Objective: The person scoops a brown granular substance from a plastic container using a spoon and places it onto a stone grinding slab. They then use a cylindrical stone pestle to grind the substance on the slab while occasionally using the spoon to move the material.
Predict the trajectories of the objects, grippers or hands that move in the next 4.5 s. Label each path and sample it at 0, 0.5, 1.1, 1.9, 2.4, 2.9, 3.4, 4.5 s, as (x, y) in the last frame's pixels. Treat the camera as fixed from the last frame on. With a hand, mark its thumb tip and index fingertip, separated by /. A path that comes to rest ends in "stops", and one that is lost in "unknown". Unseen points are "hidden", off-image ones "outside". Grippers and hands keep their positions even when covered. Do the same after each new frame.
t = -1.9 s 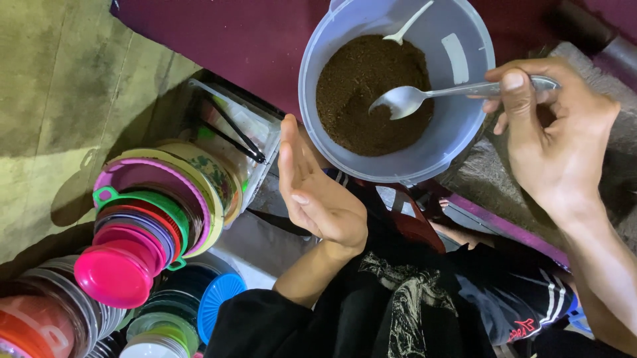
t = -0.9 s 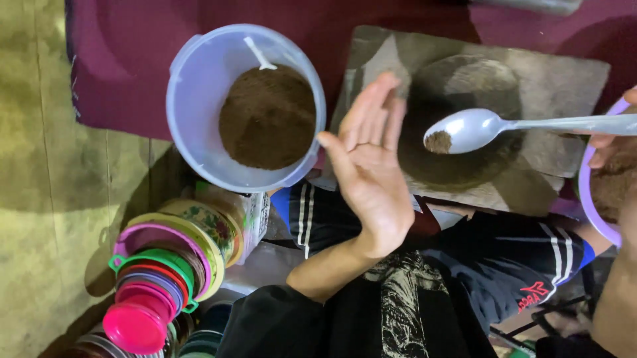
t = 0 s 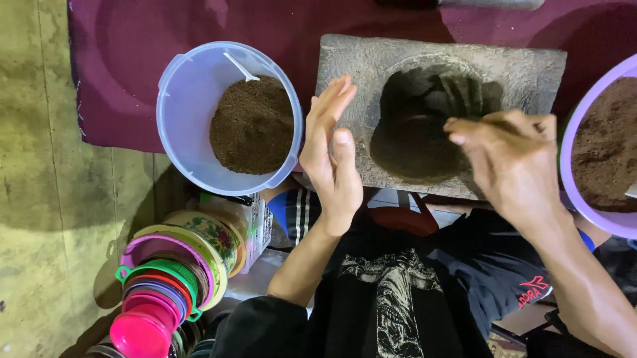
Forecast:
metal spoon: hidden (431, 138) (440, 137) (457, 118) (476, 126) stops
left hand: (341, 132)/(354, 92) (344, 135)/(360, 103) (352, 132)/(367, 104) (369, 125)/(373, 101) (374, 121)/(390, 110) (396, 125)/(384, 83) (392, 122)/(380, 88) (396, 104)/(389, 78)
right hand: (467, 136)/(456, 132) (441, 160)/(435, 155) (456, 165)/(445, 155) (472, 130)/(471, 126) (562, 144)/(578, 118) (543, 133)/(578, 83) (550, 127)/(579, 80) (527, 113)/(567, 66)

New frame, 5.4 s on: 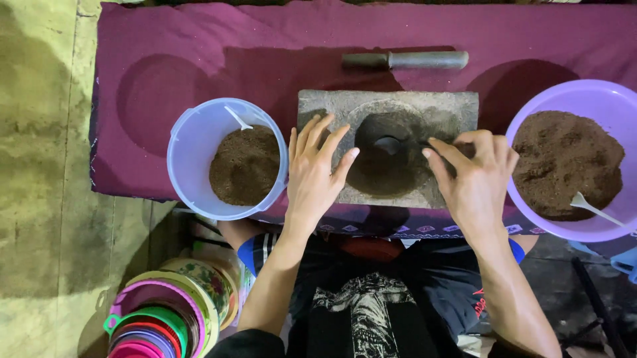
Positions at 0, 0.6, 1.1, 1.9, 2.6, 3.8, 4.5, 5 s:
metal spoon: (416, 145) (392, 148) (406, 144) (403, 148) (394, 162) (424, 141) stops
left hand: (355, 149)/(348, 128) (356, 153)/(346, 126) (353, 150)/(346, 126) (348, 146)/(345, 126) (342, 144)/(348, 128) (355, 145)/(349, 126) (362, 115)/(365, 89) (363, 60)/(362, 43)
right hand: (424, 153)/(433, 142) (403, 154)/(396, 146) (414, 158)/(410, 148) (418, 163)/(410, 158) (409, 174)/(405, 172) (433, 135)/(451, 109) (483, 66)/(478, 59) (427, 56)/(429, 35)

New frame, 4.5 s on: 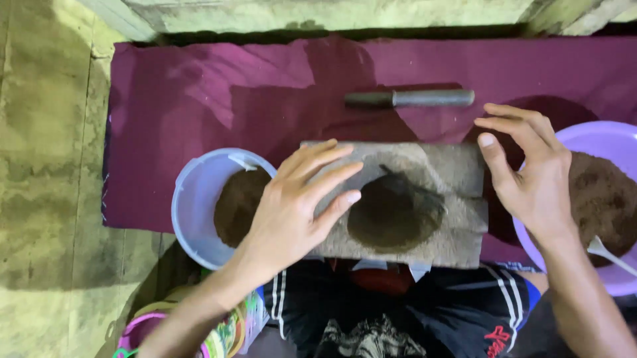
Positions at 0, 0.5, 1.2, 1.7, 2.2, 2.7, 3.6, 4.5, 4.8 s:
metal spoon: (426, 197) (426, 197) (426, 197) (426, 197) (426, 197) (431, 193) (431, 183) (434, 184) (434, 188)
cylindrical stone pestle: (409, 98) (402, 98) (397, 96) (366, 132) (348, 233) (350, 212) (346, 237) (367, 226) (355, 220)
left hand: (357, 193)/(360, 164) (364, 101)/(363, 84) (367, 92)/(365, 77) (342, 127)/(336, 96) (321, 227)/(324, 260) (361, 195)/(353, 233) (353, 233)/(350, 271) (382, 210)/(379, 243) (372, 208)/(370, 237)
right hand: (483, 136)/(478, 125) (429, 100)/(431, 79) (432, 99)/(430, 80) (435, 156)/(447, 110) (450, 239)/(448, 194) (426, 209)/(432, 190) (450, 203)/(439, 198) (453, 202)/(442, 192) (453, 203)/(444, 197)

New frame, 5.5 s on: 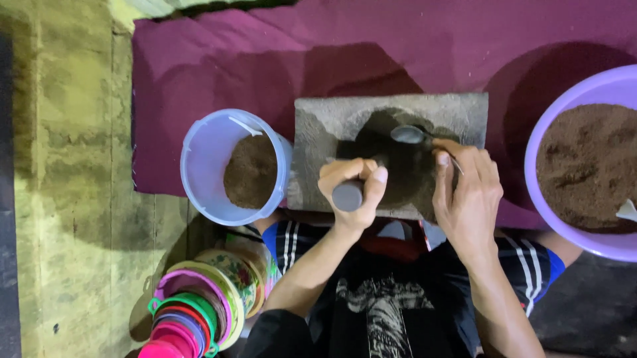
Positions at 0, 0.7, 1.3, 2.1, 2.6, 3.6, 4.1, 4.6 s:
cylindrical stone pestle: (360, 182) (360, 180) (340, 181) (339, 187) (342, 177) (320, 184) (345, 187) (338, 187)
left hand: (384, 163)/(362, 195) (385, 169)/(367, 196) (369, 199)/(339, 217) (359, 185)/(343, 214) (360, 163)/(344, 193) (331, 196)/(319, 221) (361, 179)/(346, 204) (363, 188)/(341, 214)

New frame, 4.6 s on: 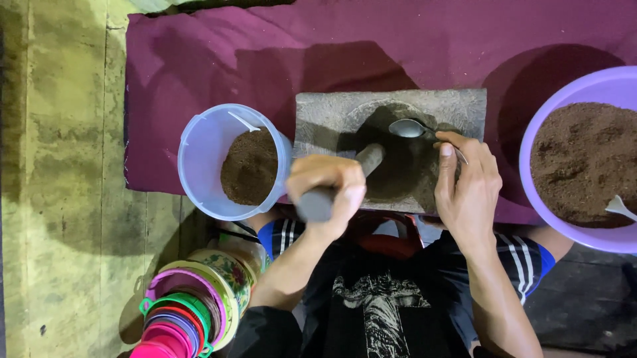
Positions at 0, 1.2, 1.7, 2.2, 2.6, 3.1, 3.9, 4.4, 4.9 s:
cylindrical stone pestle: (343, 180) (347, 174) (362, 190) (350, 192) (356, 181) (353, 183) (352, 183) (341, 182) (361, 183)
left hand: (369, 180)/(345, 207) (350, 166)/(343, 191) (388, 182)/(361, 209) (352, 195)/(341, 221) (366, 161)/(356, 196) (362, 183)/(352, 211) (366, 174)/(352, 203) (348, 168)/(343, 197) (378, 164)/(362, 195)

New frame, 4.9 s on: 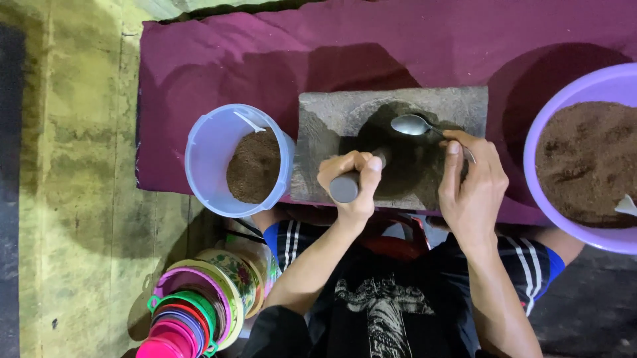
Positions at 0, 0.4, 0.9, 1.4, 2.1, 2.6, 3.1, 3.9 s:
cylindrical stone pestle: (361, 173) (336, 169) (353, 180) (350, 178) (344, 166) (375, 171) (348, 167) (347, 172)
left hand: (378, 155)/(362, 186) (323, 143)/(334, 183) (356, 165)/(355, 187) (357, 213)/(350, 217) (338, 158)/(343, 184) (395, 156)/(379, 188) (346, 163)/(343, 195) (344, 171)/(347, 202)

